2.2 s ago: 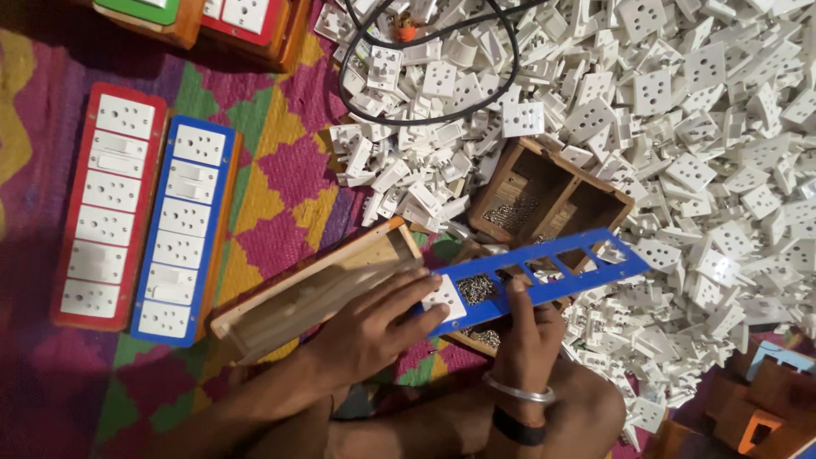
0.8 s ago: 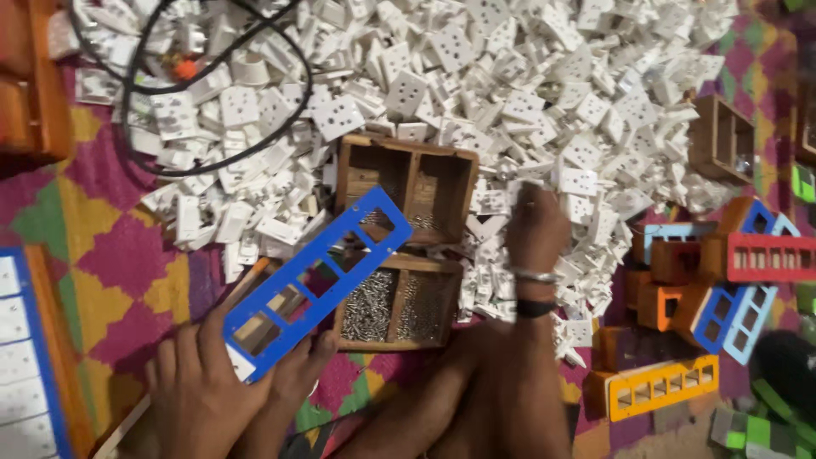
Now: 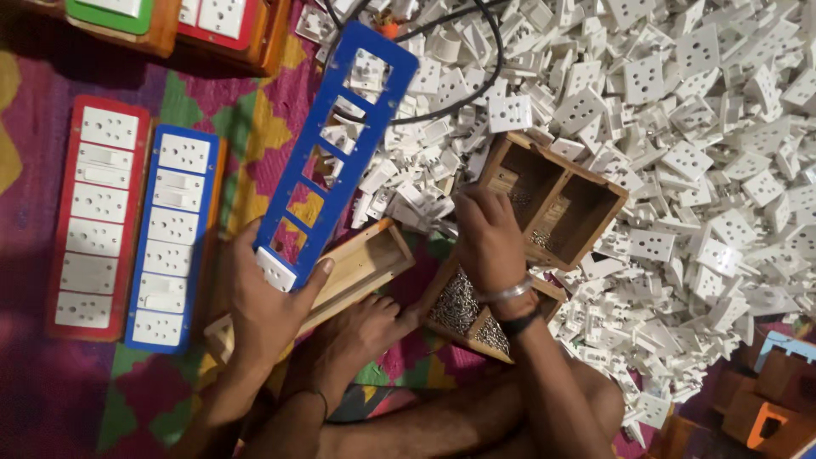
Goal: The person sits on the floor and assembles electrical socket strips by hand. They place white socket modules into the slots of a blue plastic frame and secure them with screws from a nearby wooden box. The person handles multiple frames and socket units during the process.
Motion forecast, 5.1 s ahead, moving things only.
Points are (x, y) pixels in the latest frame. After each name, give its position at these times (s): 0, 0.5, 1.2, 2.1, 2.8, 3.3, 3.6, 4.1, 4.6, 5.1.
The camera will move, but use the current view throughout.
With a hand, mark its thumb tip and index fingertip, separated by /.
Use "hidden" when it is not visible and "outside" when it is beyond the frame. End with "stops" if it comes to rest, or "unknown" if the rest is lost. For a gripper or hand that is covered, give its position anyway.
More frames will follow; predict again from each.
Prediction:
blue plastic frame with open slots: (334, 159) (344, 176) (414, 257) (440, 270) (397, 214) (417, 229) (388, 226) (343, 189) (410, 244) (438, 252)
white switch module: hidden hidden (427, 290) (377, 289) (329, 270) (352, 273) (327, 276) (283, 257) (356, 274) (375, 285)
white switch module: hidden hidden hidden hidden hidden hidden hidden (409, 217) (433, 266) (389, 277)
left hand: (329, 265)/(266, 223) (330, 271)/(273, 228) (359, 306)/(337, 241) (357, 306)/(368, 251) (360, 291)/(315, 235) (379, 291)/(333, 234) (353, 291)/(301, 236) (320, 272)/(258, 225) (359, 289)/(332, 234) (372, 299)/(356, 246)
right hand: (464, 213)/(461, 195) (428, 180)/(448, 179) (455, 293)/(444, 276) (382, 305)/(385, 283) (521, 265)/(526, 260) (466, 282)/(475, 277) (460, 281)/(465, 269) (419, 218)/(425, 207) (437, 274)/(438, 259) (399, 283)/(403, 267)

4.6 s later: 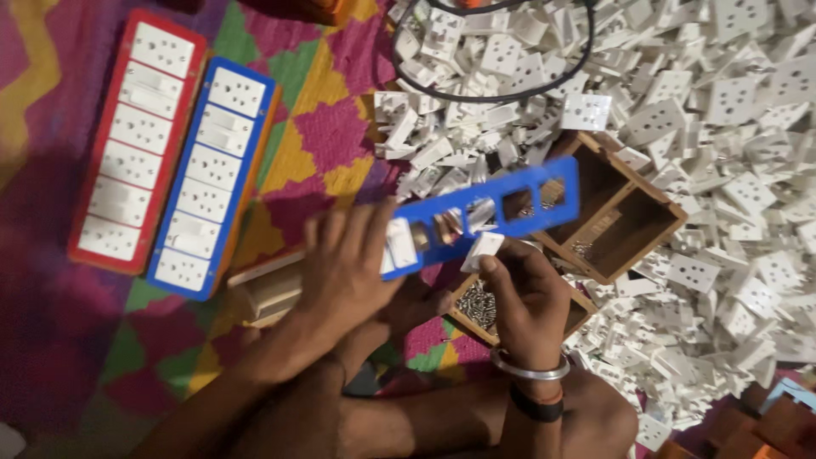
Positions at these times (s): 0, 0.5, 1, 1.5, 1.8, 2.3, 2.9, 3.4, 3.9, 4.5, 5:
blue plastic frame with open slots: (462, 224) (492, 237) (470, 230) (476, 234) (477, 239) (477, 244) (477, 243) (481, 238) (480, 238) (470, 231) (464, 234)
white switch module: (400, 244) (419, 259) (408, 250) (413, 253) (417, 256) (419, 258) (421, 256) (417, 255) (422, 257) (406, 251) (405, 253)
white switch module: (482, 251) (437, 254) (425, 244) (430, 249) (434, 251) (436, 253) (438, 250) (435, 250) (438, 251) (423, 246) (422, 247)
left hand: (397, 260)/(386, 198) (411, 273)/(409, 215) (415, 270)/(402, 207) (430, 278)/(413, 211) (427, 279)/(413, 215) (412, 280)/(415, 215) (410, 276)/(417, 217) (414, 275)/(413, 214) (414, 274)/(413, 216) (449, 287)/(402, 211) (437, 286)/(399, 216)
right hand: (485, 260)/(488, 245) (445, 261)/(454, 246) (498, 280)/(506, 270) (510, 283)/(511, 276) (515, 285)/(522, 276) (452, 293)/(452, 281) (445, 280)/(444, 273) (448, 276)/(453, 274) (441, 270)/(448, 266) (490, 278)/(491, 270) (493, 276)/(498, 268)

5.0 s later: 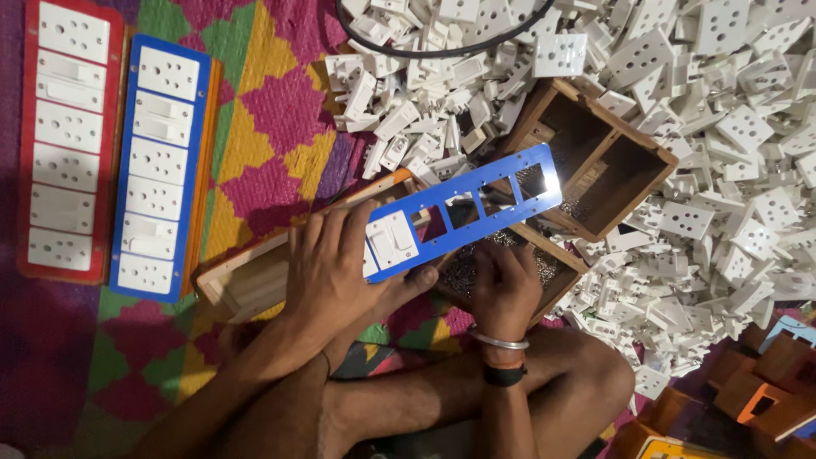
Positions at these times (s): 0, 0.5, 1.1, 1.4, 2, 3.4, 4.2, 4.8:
blue plastic frame with open slots: (444, 217) (451, 225) (457, 226) (453, 210) (445, 219) (442, 195) (443, 213) (453, 227)
white switch module: (383, 244) (390, 247) (391, 251) (389, 241) (384, 246) (370, 228) (379, 239) (393, 243)
white switch module: (400, 236) (406, 240) (409, 244) (407, 234) (401, 239) (390, 220) (397, 232) (411, 239)
left hand: (420, 275)/(372, 205) (385, 278)/(377, 207) (377, 277)/(375, 208) (391, 265)/(377, 202) (420, 276)/(376, 206) (408, 262)/(366, 189) (412, 265)/(370, 197) (386, 271)/(385, 205)
right hand: (483, 256)/(486, 248) (408, 277)/(404, 266) (403, 269)/(408, 274) (428, 272)/(433, 272) (511, 258)/(515, 253) (479, 256)/(491, 248) (498, 261)/(501, 262) (471, 263)/(491, 255)

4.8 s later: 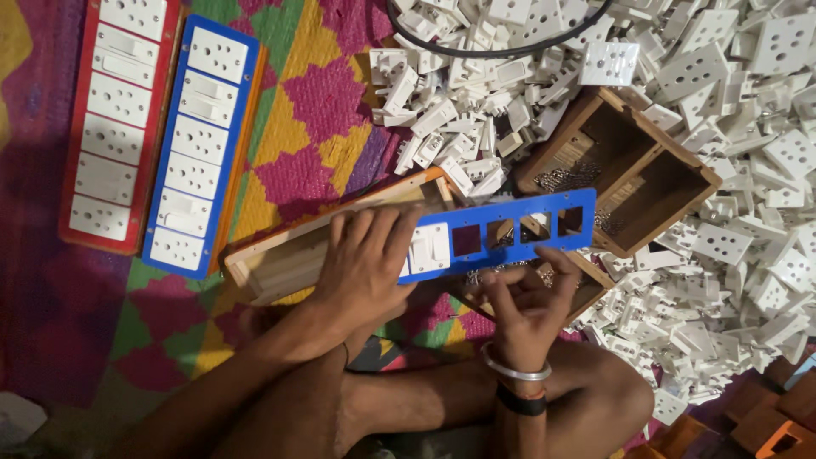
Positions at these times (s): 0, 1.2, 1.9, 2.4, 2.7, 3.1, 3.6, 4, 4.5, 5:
blue plastic frame with open slots: (482, 237) (486, 261) (490, 251) (496, 262) (500, 257) (507, 268) (531, 276) (686, 297) (659, 308) (604, 298)
white switch module: (421, 249) hidden (427, 261) (429, 282) (431, 280) (436, 288) (455, 295) (597, 279) (579, 291) (533, 304)
white switch module: (439, 246) hidden (446, 259) (449, 276) (450, 275) (455, 283) (474, 289) (623, 285) (604, 296) (554, 302)
left hand: (411, 276)/(417, 210) (402, 265)/(426, 223) (424, 288)/(423, 218) (424, 269)/(424, 245) (421, 267)/(422, 252) (429, 270)/(433, 258) (447, 277)/(452, 265) (442, 266)/(444, 248) (455, 282)/(458, 263) (505, 362)/(573, 323)
right hand: (497, 274)/(517, 268) (433, 255)/(442, 245) (503, 279)/(489, 290) (511, 278)/(496, 277) (512, 279)/(499, 279) (518, 290)/(506, 287) (528, 296)/(520, 291) (690, 317)/(668, 321) (666, 327)/(652, 324) (610, 310)/(594, 309)

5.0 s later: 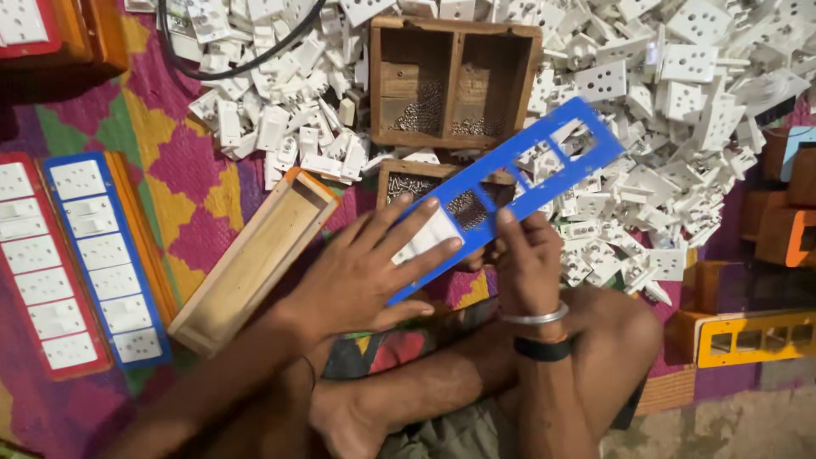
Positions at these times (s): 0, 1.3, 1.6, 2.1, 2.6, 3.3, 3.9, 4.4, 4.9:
blue plastic frame with open slots: (492, 201) (437, 182) (442, 184) (442, 183) (431, 181) (427, 179) (434, 184) (440, 185) (419, 176)
white switch module: (421, 242) (390, 235) (396, 238) (394, 237) (386, 236) (384, 234) (389, 239) (392, 240) (376, 234)
white switch module: (440, 231) (402, 221) (408, 225) (406, 224) (398, 223) (395, 220) (400, 227) (404, 226) (387, 218)
left hand: (426, 308)/(458, 243) (356, 236)/(392, 213) (362, 241)/(394, 212) (361, 241)/(392, 212) (351, 239)/(388, 217) (350, 239)/(389, 219) (361, 247)/(390, 214) (359, 246)/(390, 214) (333, 229)/(368, 214)
right hand: (509, 208)/(500, 215) (457, 240)/(456, 240) (430, 242)/(427, 243) (424, 245)/(426, 237) (469, 237)/(473, 228) (459, 243)/(462, 236) (424, 240)/(420, 237) (423, 234)/(428, 243) (413, 278)/(422, 234)

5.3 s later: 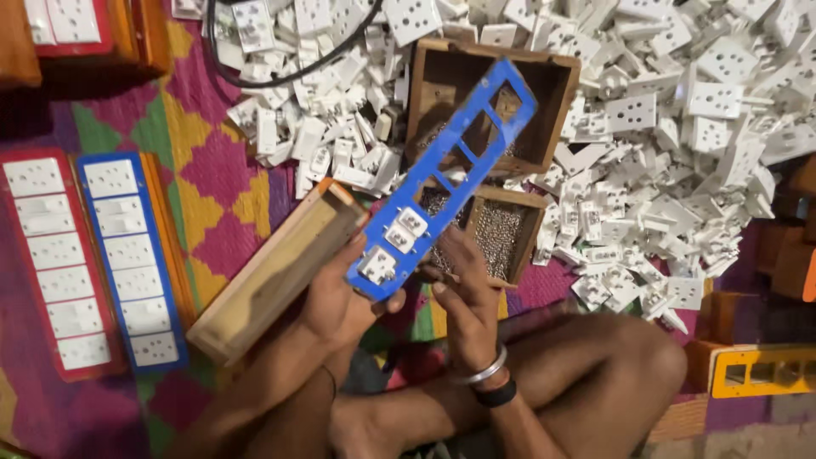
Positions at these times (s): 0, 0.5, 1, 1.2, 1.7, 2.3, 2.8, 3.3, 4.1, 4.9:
blue plastic frame with open slots: (441, 181) (433, 171) (440, 182) (453, 197) (465, 202) (465, 205) (465, 205) (466, 209) (466, 214) (448, 184)
white switch module: (399, 237) (391, 229) (397, 233) (405, 245) (413, 253) hidden hidden hidden hidden (396, 238)
white switch module: (411, 222) (403, 214) (409, 219) (418, 232) (426, 242) hidden hidden hidden hidden (409, 225)
left hand: (357, 223)/(396, 213) (353, 222)/(397, 218) (366, 236)/(401, 223) (381, 251)/(406, 217) (399, 266)/(419, 224) (405, 273)/(425, 227) (407, 273)/(426, 225) (409, 275)/(430, 229) (409, 275)/(432, 232) (359, 240)/(382, 230)
right hand: (432, 285)/(427, 244) (466, 273)/(459, 259) (474, 241)/(474, 240) (473, 245)/(477, 237) (444, 243)/(442, 233) (437, 246)/(447, 240) (439, 242)/(448, 242) (455, 233)/(469, 229) (453, 240)/(477, 238) (484, 244)/(489, 229)

